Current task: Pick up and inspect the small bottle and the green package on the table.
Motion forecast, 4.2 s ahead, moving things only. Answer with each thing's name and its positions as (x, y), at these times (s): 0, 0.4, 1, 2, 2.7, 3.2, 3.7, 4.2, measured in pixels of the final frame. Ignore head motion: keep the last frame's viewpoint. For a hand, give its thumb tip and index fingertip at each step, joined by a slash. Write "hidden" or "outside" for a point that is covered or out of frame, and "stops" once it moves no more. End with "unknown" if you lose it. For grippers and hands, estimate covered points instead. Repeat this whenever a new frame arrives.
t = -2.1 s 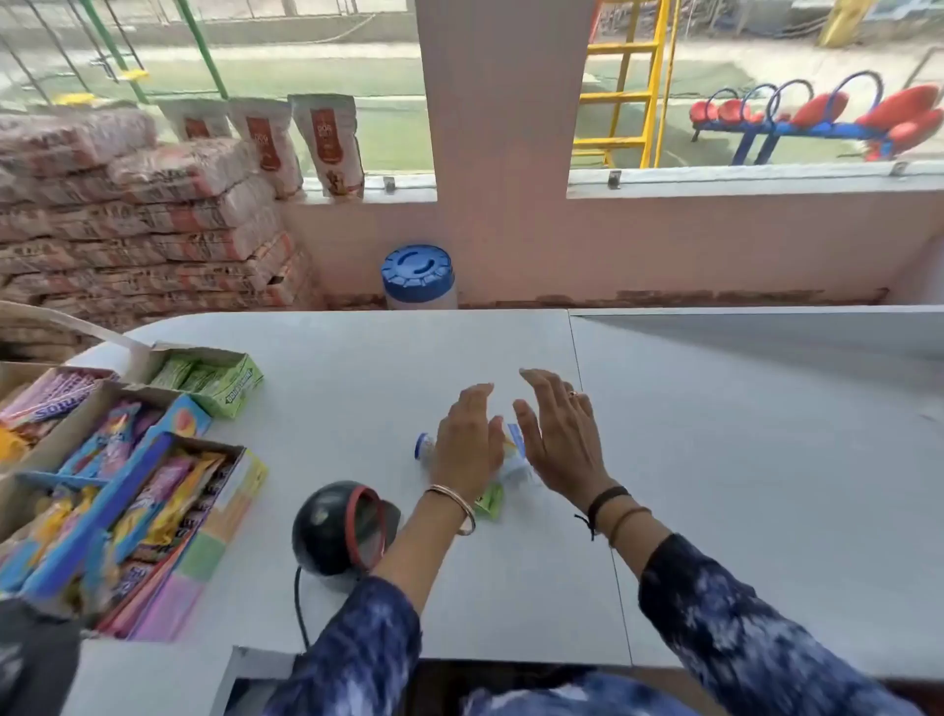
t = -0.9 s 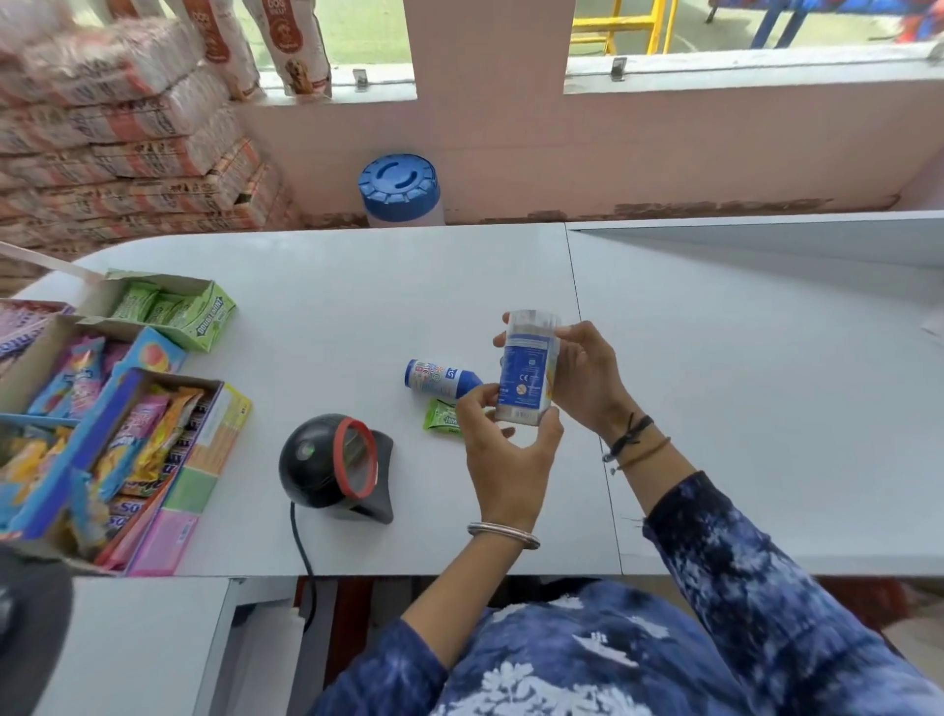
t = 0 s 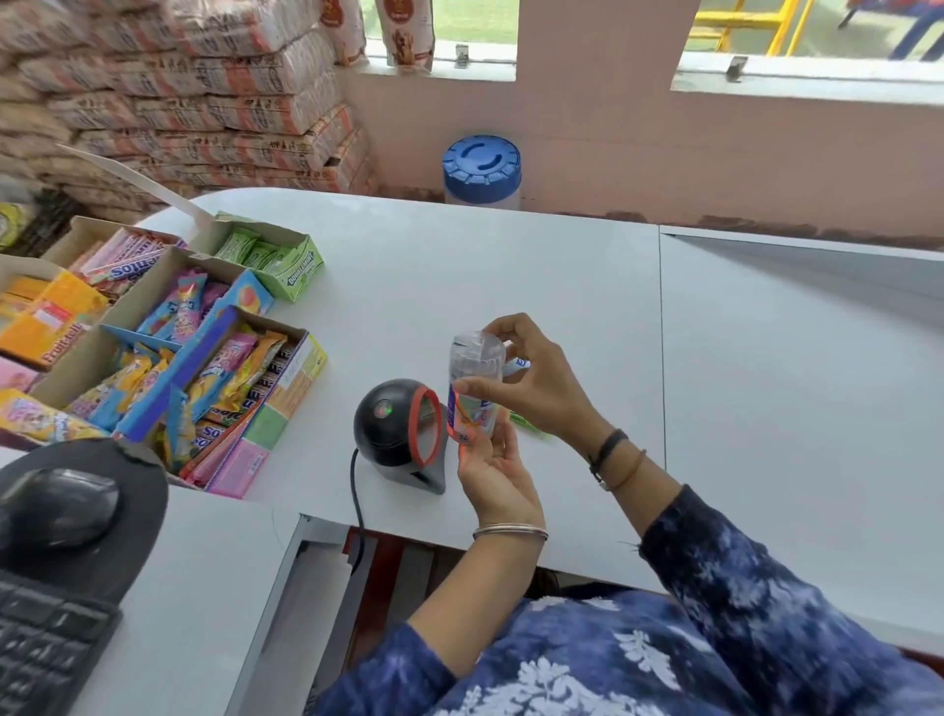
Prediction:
clear plastic jar with blue label: (474, 384) (580, 317) (612, 300) stops
small bottle with blue cap: (516, 366) (518, 365) (573, 363) (470, 396) (617, 353) stops
small green packet: (524, 422) (524, 422) (524, 422) (524, 422) (555, 413) (550, 398) (606, 376) (480, 439)
left hand: (477, 421)/(475, 398) (509, 394)/(495, 346) (552, 367)/(564, 380) (461, 432)/(486, 417) (521, 425)/(536, 409) (557, 415)/(568, 409) (601, 395)/(605, 371) (481, 437)/(503, 413)
right hand: (456, 383)/(485, 337) (566, 317)/(605, 285) (573, 331)/(564, 337) (460, 395)/(470, 351) (603, 360)/(625, 329) (563, 396)/(559, 399) (622, 352)/(620, 368) (485, 454)/(488, 433)

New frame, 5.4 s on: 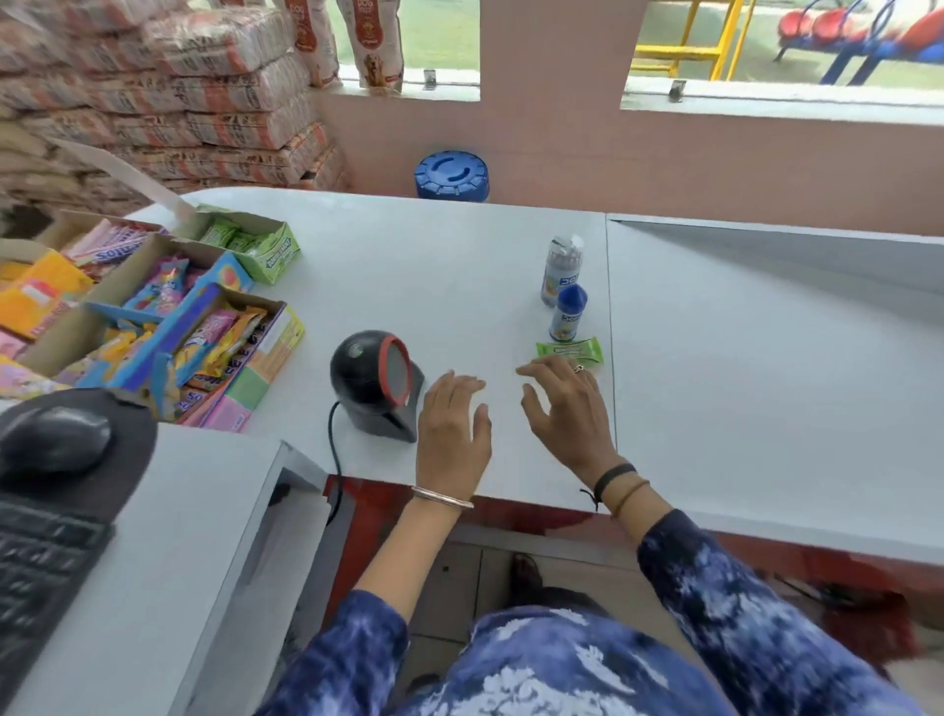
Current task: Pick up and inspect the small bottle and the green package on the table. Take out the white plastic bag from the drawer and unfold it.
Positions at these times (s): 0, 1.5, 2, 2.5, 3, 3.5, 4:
white plastic bag with red print: (273, 583) (311, 577) (385, 573) (509, 222) (512, 211) (508, 224) (539, 136)
right hand: (532, 390)/(524, 374) (251, 681)/(244, 675) (409, 533)/(425, 517) (611, 72)/(601, 108) (524, 137)/(537, 140) (514, 147)/(529, 157) (635, 39)/(632, 41)

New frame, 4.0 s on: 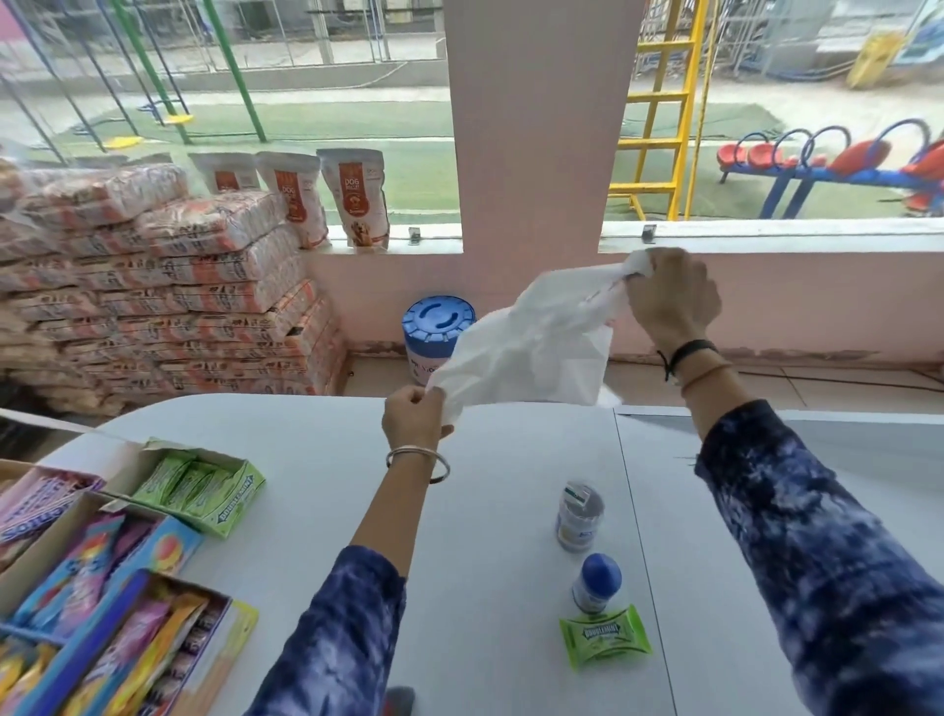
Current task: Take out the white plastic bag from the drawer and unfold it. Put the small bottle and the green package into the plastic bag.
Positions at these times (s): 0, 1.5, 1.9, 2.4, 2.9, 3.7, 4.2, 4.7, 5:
clear plastic jar with blue label: (578, 515) (579, 512) (577, 437) (569, 438) (568, 459) stops
small bottle with blue cap: (596, 583) (596, 583) (596, 583) (596, 583) (577, 511) (532, 458) stops
small green packet: (605, 636) (605, 636) (605, 636) (605, 636) (605, 636) (602, 645) (531, 474) (510, 479) (520, 494)
white plastic bag with red print: (534, 343) (567, 422) (551, 440) (536, 425) (536, 436) (537, 442) stops
left hand: (442, 392)/(445, 402) (524, 417)/(536, 416) (514, 424)/(525, 423) (496, 420)/(508, 423) (496, 429)/(506, 431) (493, 442)/(501, 444) (489, 455)/(490, 452) (484, 452)/(492, 453) (491, 458)/(497, 456)
right hand: (635, 280)/(630, 276) (571, 527)/(570, 483) (578, 444)/(593, 402) (580, 436)/(586, 414) (580, 527)/(588, 493) (565, 632)/(564, 587) (550, 466)/(556, 471) (521, 487)/(522, 480) (559, 479)/(578, 465)

